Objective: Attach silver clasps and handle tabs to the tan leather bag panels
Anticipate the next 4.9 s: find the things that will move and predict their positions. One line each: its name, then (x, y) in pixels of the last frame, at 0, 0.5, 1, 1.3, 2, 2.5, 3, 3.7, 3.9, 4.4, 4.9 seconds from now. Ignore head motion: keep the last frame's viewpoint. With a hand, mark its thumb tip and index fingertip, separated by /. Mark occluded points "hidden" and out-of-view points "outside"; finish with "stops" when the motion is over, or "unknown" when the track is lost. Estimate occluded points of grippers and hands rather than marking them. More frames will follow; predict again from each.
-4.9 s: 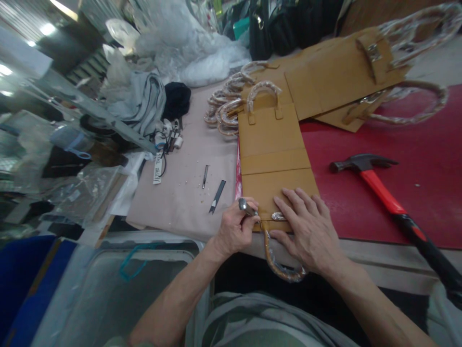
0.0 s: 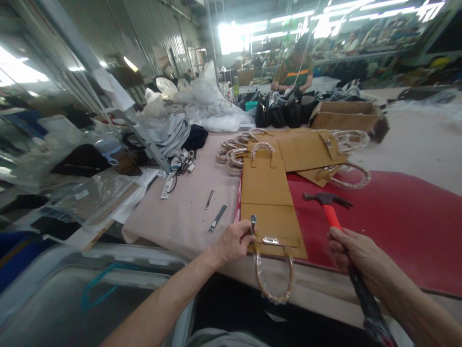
red and black claw hammer: (344, 247) (333, 249) (319, 252) (360, 250) (359, 259) stops
steel punch tool: (253, 225) (253, 223) (253, 228) (250, 226) (235, 227) (261, 222) (259, 218) (261, 221) (266, 225) (265, 223) (263, 218)
left hand: (251, 236)/(256, 234) (250, 236)/(255, 234) (251, 237)/(255, 236) (250, 236)/(256, 233) (246, 233)/(247, 231) (273, 230)/(274, 228) (272, 227)/(273, 224) (272, 232)/(275, 226) stops

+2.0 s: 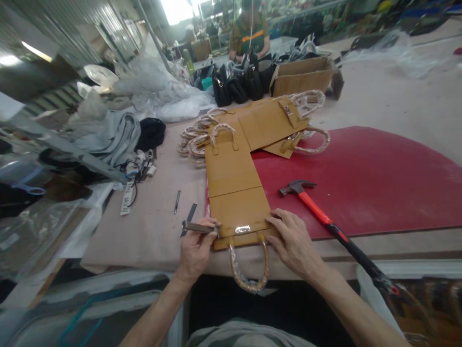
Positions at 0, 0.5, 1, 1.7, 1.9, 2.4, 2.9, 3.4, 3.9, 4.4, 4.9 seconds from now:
steel punch tool: (199, 228) (228, 214) (224, 211) (227, 213) (233, 217) (232, 215) (229, 210) (230, 225) (227, 226) stops
tan leather bag panel with handles: (235, 185) (229, 185) (225, 182) (227, 182) (226, 182) (224, 184) (225, 184) (227, 196) stops
left hand: (213, 231)/(214, 228) (241, 220)/(241, 217) (239, 217)/(240, 213) (241, 222)/(243, 215) (243, 223)/(245, 218) (243, 224)/(245, 219) (243, 221)/(243, 216) (246, 237)/(245, 233) (244, 238)/(245, 233) (241, 238)/(240, 233) (241, 239)/(241, 234)
right hand: (270, 234)/(265, 221) (255, 239)/(254, 227) (255, 238)/(254, 221) (254, 239)/(255, 226) (257, 233)/(258, 222) (261, 236)/(257, 229) (261, 235)/(256, 228) (260, 254)/(257, 253) (255, 256)/(251, 246) (253, 256)/(248, 245) (252, 254)/(248, 244)

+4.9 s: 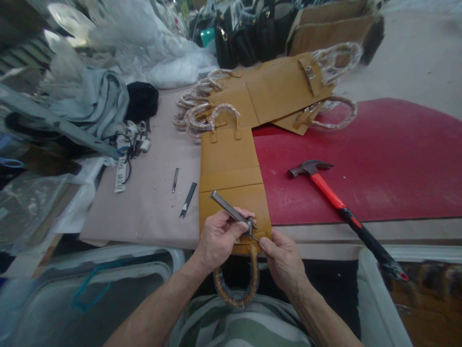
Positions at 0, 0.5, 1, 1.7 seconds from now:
steel punch tool: (230, 208) (236, 206) (238, 196) (246, 188)
tan leather bag panel with handles: (231, 178) (230, 178) (231, 174) (228, 162)
left hand: (249, 223)/(248, 217) (250, 222)/(253, 216) (252, 212)/(254, 206) (251, 200)/(256, 197)
right hand: (260, 238)/(254, 227) (256, 250)/(251, 233) (255, 236)/(261, 205) (256, 218)/(256, 199)

